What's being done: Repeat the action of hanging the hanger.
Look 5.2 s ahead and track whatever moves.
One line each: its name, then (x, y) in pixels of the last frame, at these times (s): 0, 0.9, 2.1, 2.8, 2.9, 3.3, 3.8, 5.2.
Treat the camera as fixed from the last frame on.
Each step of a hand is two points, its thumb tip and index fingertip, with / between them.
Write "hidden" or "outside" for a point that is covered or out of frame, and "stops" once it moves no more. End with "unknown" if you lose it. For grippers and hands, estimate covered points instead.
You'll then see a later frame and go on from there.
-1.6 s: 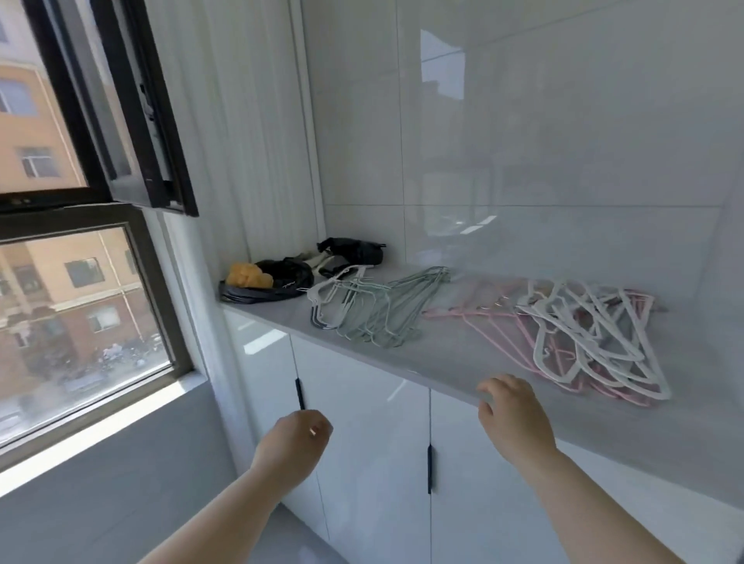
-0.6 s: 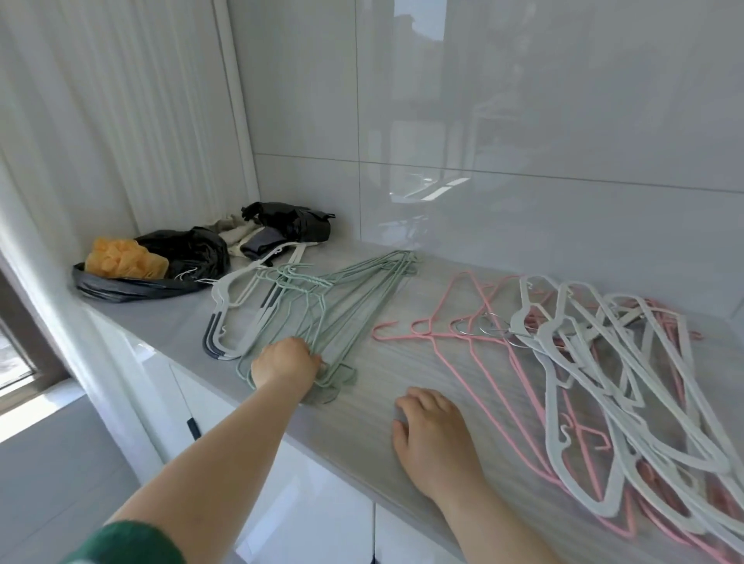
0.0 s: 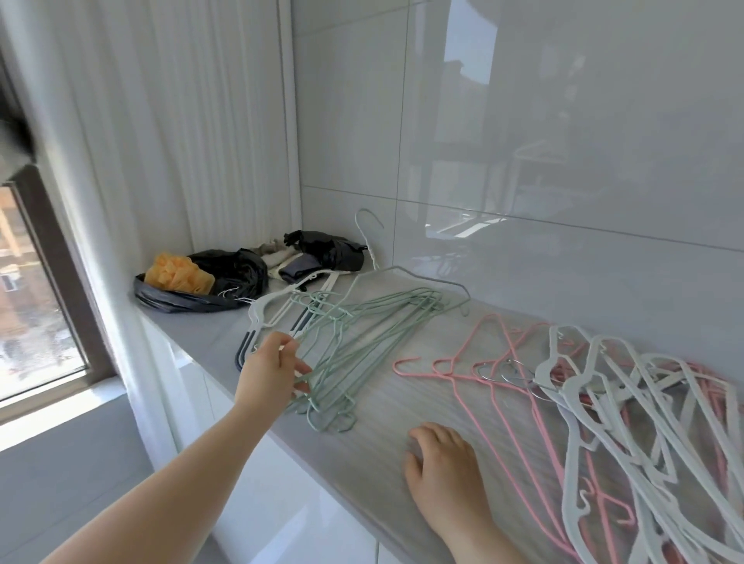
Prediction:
green wire hanger: (374, 305) (214, 377) hidden hidden hidden hidden hidden hidden
left hand: (289, 339)/(302, 347) outside unknown
right hand: (406, 462)/(401, 465) (251, 284)/(244, 277) unknown

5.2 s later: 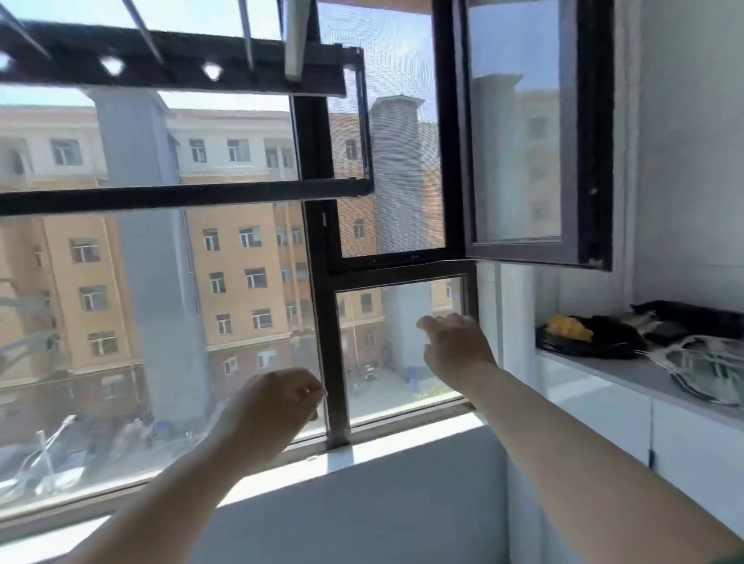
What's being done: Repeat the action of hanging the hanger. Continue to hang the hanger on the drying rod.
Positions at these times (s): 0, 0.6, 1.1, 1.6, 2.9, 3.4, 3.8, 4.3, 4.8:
green wire hanger: hidden outside outside outside outside (588, 432) (337, 437) (69, 359) (50, 289)
left hand: (321, 382)/(336, 397) (661, 410)/(682, 421) outside outside (695, 408)/(717, 412) (537, 455)/(550, 459) (239, 477)/(232, 444) outside outside
right hand: (430, 333)/(418, 316) outside outside outside outside (580, 376)/(609, 397) (353, 369)/(348, 382) (193, 238)/(179, 204) (212, 206)/(196, 171)

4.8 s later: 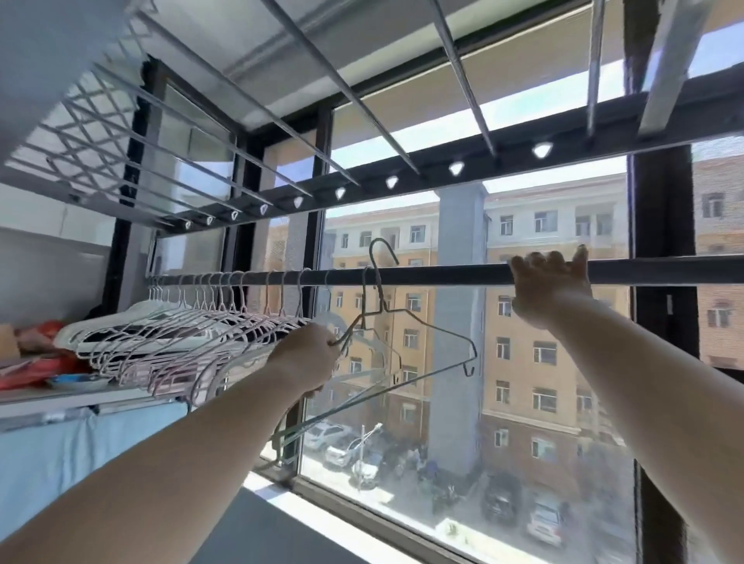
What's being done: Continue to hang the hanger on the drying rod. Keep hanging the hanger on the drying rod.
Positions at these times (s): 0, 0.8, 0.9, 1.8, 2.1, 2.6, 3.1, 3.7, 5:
green wire hanger: (381, 349) (396, 364) (398, 365) (386, 361) stops
left hand: (333, 344)/(335, 357) (351, 360)/(357, 363) (355, 359)/(359, 361) outside unknown
right hand: (521, 287)/(510, 251) (511, 292)/(501, 250) (511, 292)/(502, 251) outside unknown

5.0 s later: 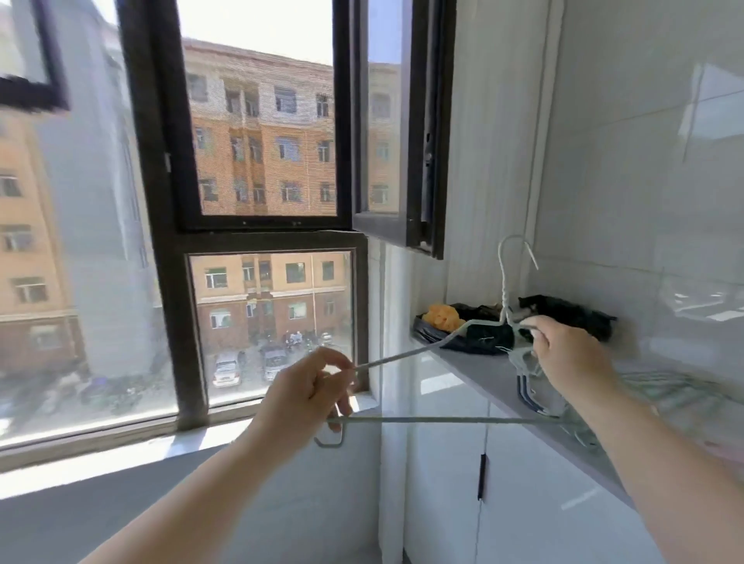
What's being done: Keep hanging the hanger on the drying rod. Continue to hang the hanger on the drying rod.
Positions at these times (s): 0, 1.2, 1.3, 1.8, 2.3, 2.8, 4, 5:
green wire hanger: (500, 372) hidden outside outside outside outside outside outside
right hand: (535, 325)/(520, 318) outside outside outside outside outside (194, 406)/(195, 389) outside

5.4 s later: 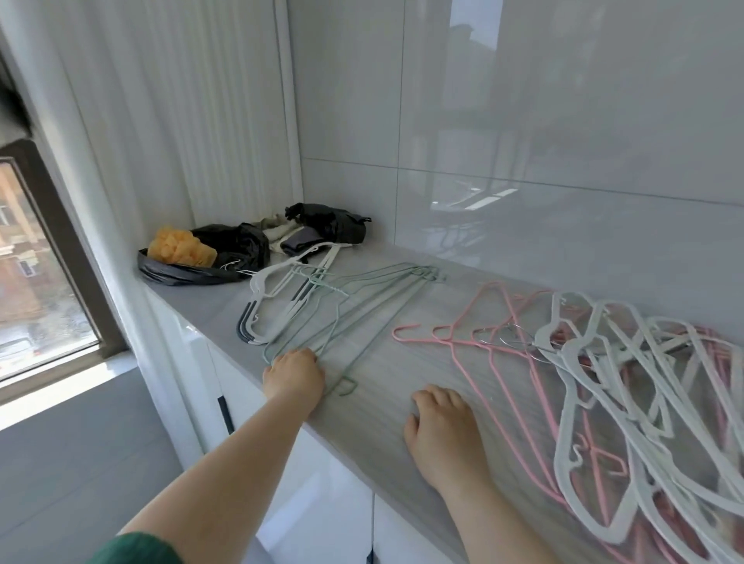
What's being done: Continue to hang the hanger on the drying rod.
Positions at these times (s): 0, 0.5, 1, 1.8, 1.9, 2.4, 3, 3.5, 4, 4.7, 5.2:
green wire hanger: (355, 308) (366, 299) (341, 321) outside outside hidden hidden hidden hidden hidden hidden
left hand: (314, 364)/(311, 359) (288, 339)/(296, 336) (105, 396)/(123, 400) unknown
right hand: (410, 420)/(409, 429) (412, 420)/(410, 430) (390, 353)/(405, 310) unknown

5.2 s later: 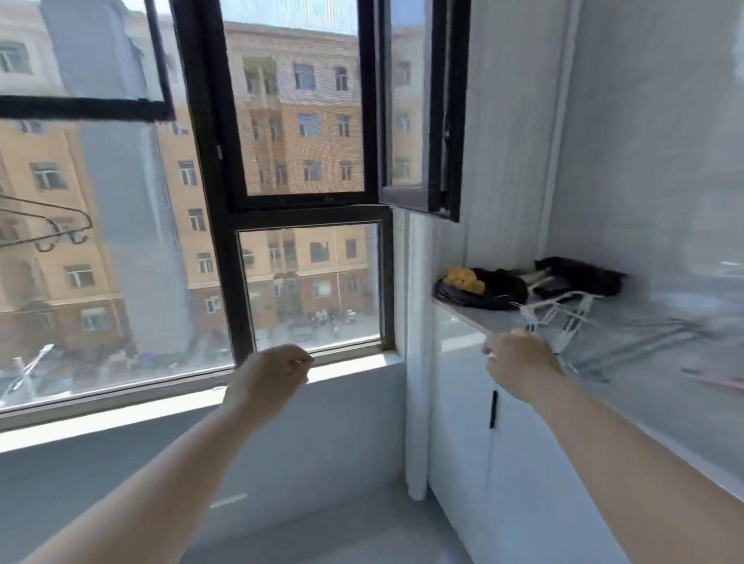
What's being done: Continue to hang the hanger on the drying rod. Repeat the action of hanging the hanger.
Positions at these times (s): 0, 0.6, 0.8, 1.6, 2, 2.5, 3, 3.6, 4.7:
green wire hanger: hidden (639, 336) (639, 336) (655, 345) (654, 342) (649, 308) (512, 353) (112, 411) outside
left hand: (306, 362)/(316, 369) (585, 381)/(589, 384) (585, 378)/(589, 379) (594, 382)/(591, 363) (590, 367)/(605, 369) (563, 340)/(575, 340) (386, 379)/(407, 377) (19, 448)/(45, 439) outside
right hand: (493, 345)/(480, 342) outside/(738, 414) (741, 432)/(727, 424) (742, 456)/(729, 445) (743, 454)/(728, 447) outside/(733, 436) (530, 301)/(519, 294) (183, 311)/(179, 317) (107, 119)/(82, 87)

